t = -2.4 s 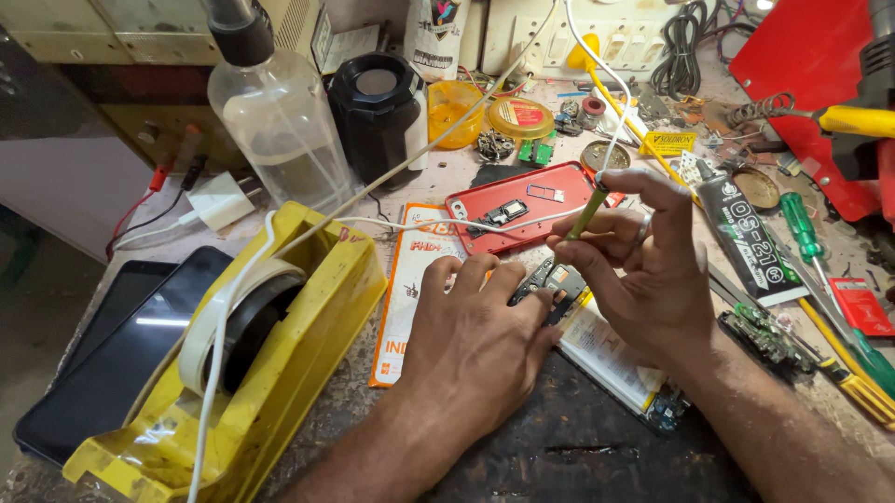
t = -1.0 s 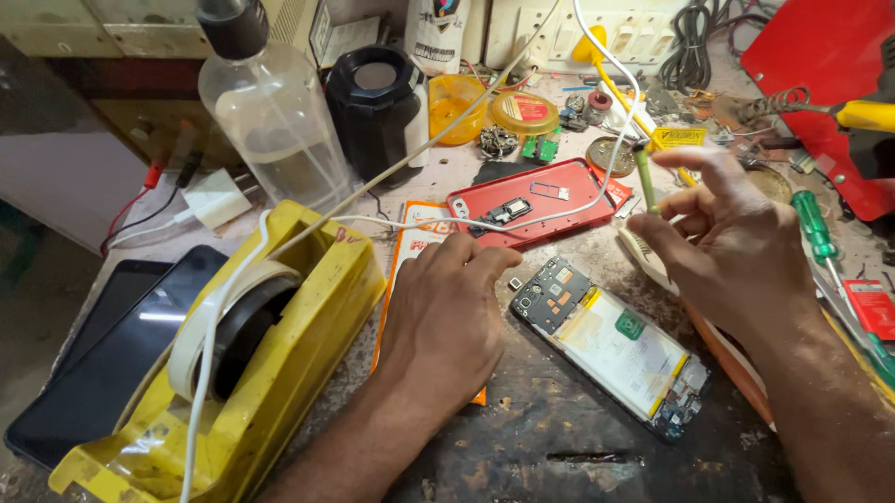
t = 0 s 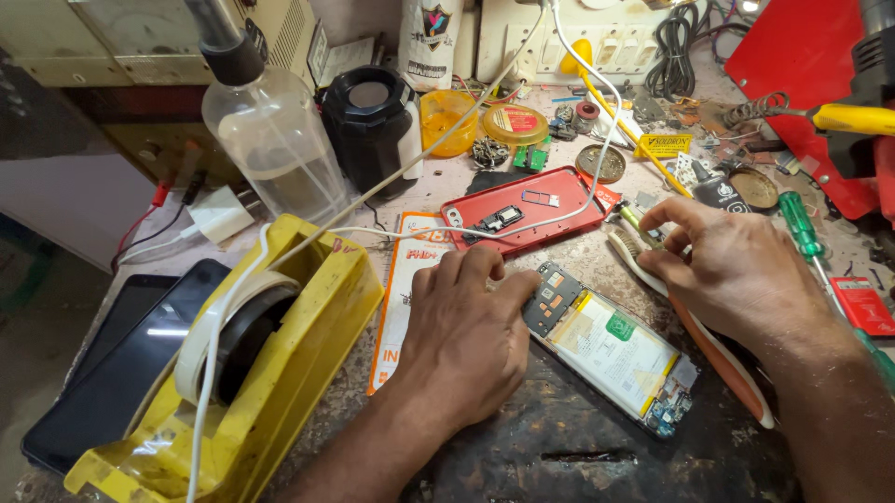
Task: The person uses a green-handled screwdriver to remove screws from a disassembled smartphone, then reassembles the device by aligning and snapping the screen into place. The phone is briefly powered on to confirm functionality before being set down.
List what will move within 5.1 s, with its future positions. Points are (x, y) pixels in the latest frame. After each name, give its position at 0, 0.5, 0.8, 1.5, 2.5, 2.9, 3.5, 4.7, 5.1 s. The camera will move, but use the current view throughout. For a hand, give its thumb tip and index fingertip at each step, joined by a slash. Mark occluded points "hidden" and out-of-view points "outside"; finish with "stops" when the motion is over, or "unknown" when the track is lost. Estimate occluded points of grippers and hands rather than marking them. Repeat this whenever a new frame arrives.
green-handled precision screwdriver: (636, 224) (643, 234) (648, 244) (672, 263) (664, 270) stops
disassembled smartphone: (611, 347) (607, 352) (611, 357) (611, 357) (584, 366) (559, 356) (529, 292) (511, 336) (531, 324)
SIM card tray: (541, 198) (541, 198) (541, 198) (541, 198) (541, 198) (541, 198) (541, 198) hidden (634, 178)
left hand: (513, 323)/(531, 283) (494, 325)/(532, 284) (505, 301)/(517, 271) (546, 309)/(549, 275) (591, 439)/(569, 300) (519, 292)/(508, 269) (503, 262)/(532, 253) (518, 294)/(553, 326) (513, 255)/(527, 238)
right hand: (643, 262)/(651, 235) (641, 267)/(650, 241) (641, 268)/(649, 244) (657, 249)/(658, 240) (735, 340)/(750, 308) (571, 429)/(580, 343) (547, 339)/(539, 286) (539, 190)/(532, 159) (635, 202)/(630, 151)

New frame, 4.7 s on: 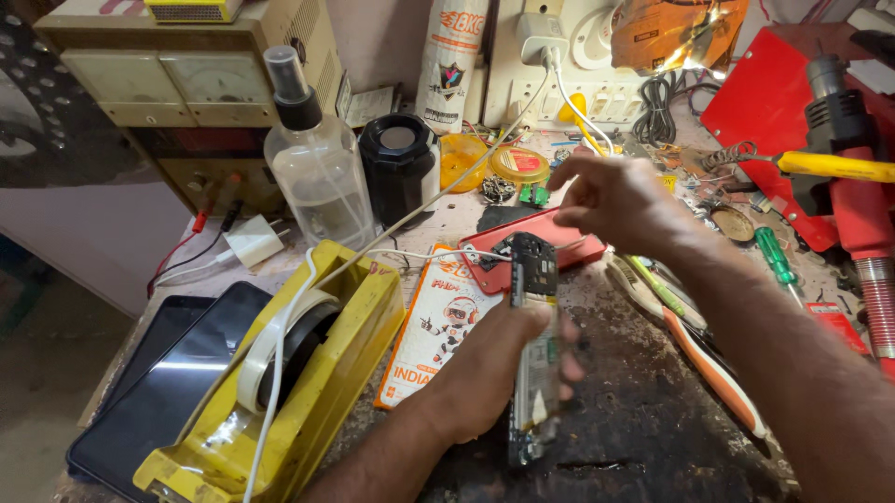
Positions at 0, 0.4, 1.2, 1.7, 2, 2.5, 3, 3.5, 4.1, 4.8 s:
disassembled smartphone: (533, 349) (551, 339) (554, 374) (556, 387) (555, 385) (556, 398) (558, 402) (562, 392) (566, 387) (547, 303)
SIM card tray: hidden (638, 211) (660, 259) (677, 296) (675, 304) (683, 334) (684, 341) (680, 322) hidden hidden
left hand: (541, 310)/(570, 340) (537, 275)/(545, 262) (575, 319)/(590, 285) (582, 326)/(605, 292) (580, 325)/(606, 290) (581, 342)/(608, 310) (586, 345)/(621, 311) (579, 334)/(601, 284) (588, 339)/(575, 262) (542, 290)/(465, 219)
right hand: (552, 221)/(545, 194) (640, 231)/(633, 189) (657, 295)/(674, 266) (679, 320)/(706, 280) (679, 325)/(709, 290) (698, 343)/(724, 333) (701, 342)/(723, 330) (687, 326)/(707, 307) (653, 308)/(631, 271) (604, 335)/(562, 291)

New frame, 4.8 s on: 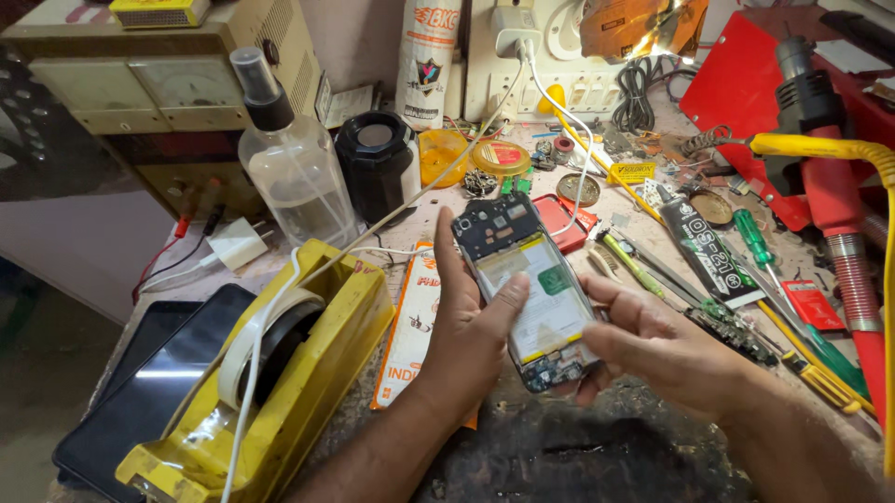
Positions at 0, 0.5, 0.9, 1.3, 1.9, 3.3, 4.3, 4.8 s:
disassembled smartphone: (529, 293) (545, 270) (523, 289) (540, 304) (543, 321) (549, 327) (535, 308) (533, 305)
left hand: (522, 280)/(446, 213) (522, 269)/(508, 218) (480, 245)/(543, 248) (469, 249)/(570, 261) (554, 282)/(559, 271) (558, 294)/(570, 292) (464, 253)/(559, 257) (497, 255)/(537, 247)
right hand: (582, 323)/(544, 281) (549, 338)/(559, 273) (570, 318)/(565, 252) (589, 298)/(574, 252) (612, 277)/(582, 262) (613, 291)/(590, 289) (581, 331)/(567, 274) (575, 343)/(563, 272)

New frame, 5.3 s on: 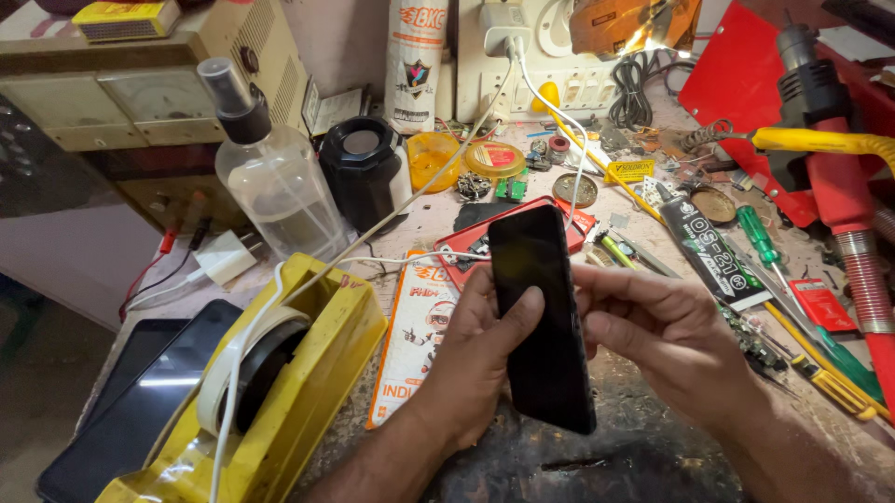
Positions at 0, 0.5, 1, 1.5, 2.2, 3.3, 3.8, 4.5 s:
disassembled smartphone: (543, 319) (503, 332) (548, 325) stops
left hand: (532, 298)/(532, 281) (452, 265)/(558, 279) (599, 348)/(540, 273) (610, 358)/(534, 271) stops
right hand: (595, 327)/(567, 277) (586, 311)/(574, 286) (600, 305)/(586, 290) (608, 303)/(596, 304) stops

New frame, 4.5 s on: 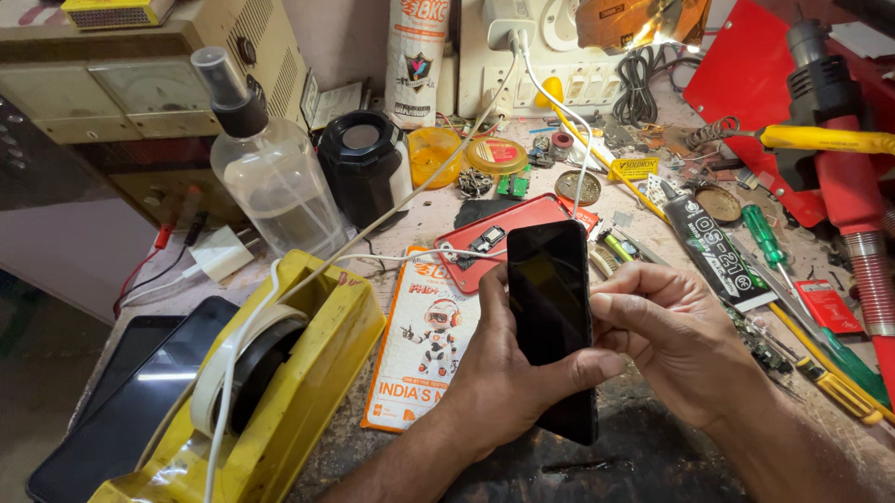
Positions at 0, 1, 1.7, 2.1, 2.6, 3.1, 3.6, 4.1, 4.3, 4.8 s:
disassembled smartphone: (551, 331) (552, 331) (561, 294) (564, 283) (593, 343) (596, 385) (580, 387) (583, 386) (583, 383) (574, 380)
black speaker module: hidden hidden hidden hidden hidden (739, 342) (739, 342) (739, 342) (761, 319) (755, 302)
left hand: (613, 364)/(537, 278) (617, 365)/(538, 276) (526, 285)/(517, 236) (532, 301)/(520, 238) (446, 247)/(465, 228) (604, 459)/(581, 339) (572, 447)/(567, 355) (598, 461)/(584, 355) (594, 452)/(587, 351) (630, 366)/(602, 312)
right hand: (609, 300)/(601, 304) (611, 299)/(603, 303) (611, 282)/(593, 268) (609, 291)/(590, 268) (618, 372)/(613, 337) (618, 435)/(598, 391) (760, 342)/(761, 316) (746, 354)/(757, 329) (774, 333)/(778, 316) (759, 306)/(750, 285)

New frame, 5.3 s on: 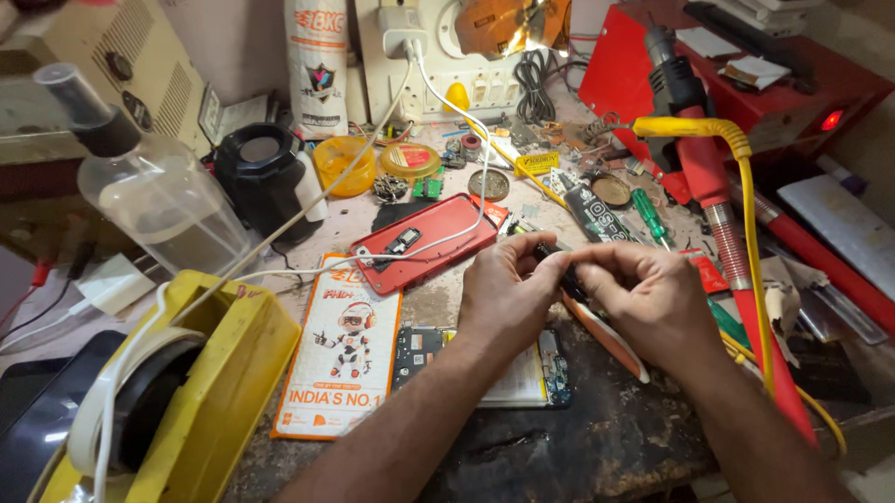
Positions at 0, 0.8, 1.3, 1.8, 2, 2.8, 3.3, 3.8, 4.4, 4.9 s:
black speaker module: (559, 268) (538, 265) (543, 287) (552, 269) (551, 271) (566, 283) (565, 286) (540, 279) (526, 275) (529, 271)
black speaker module: (572, 284) (552, 272) (553, 294) (560, 297) (562, 298) (574, 304) (582, 276) (607, 268) (580, 330) (560, 385)
left hand: (564, 255)/(555, 242) (523, 264)/(540, 230) (530, 251)/(544, 236) (547, 264)/(564, 233) (558, 279)/(568, 237) (566, 276)/(571, 245) (568, 300)/(575, 253) (541, 283)/(551, 240) (527, 266)/(531, 240) (530, 265)/(532, 237)
right hand: (586, 272)/(575, 256) (610, 286)/(612, 272) (627, 279)/(626, 265) (563, 296)/(566, 264) (572, 295)/(568, 272) (582, 294)/(574, 256) (598, 294)/(582, 249) (618, 281)/(612, 242) (599, 347)/(593, 328) (579, 417)/(570, 402)

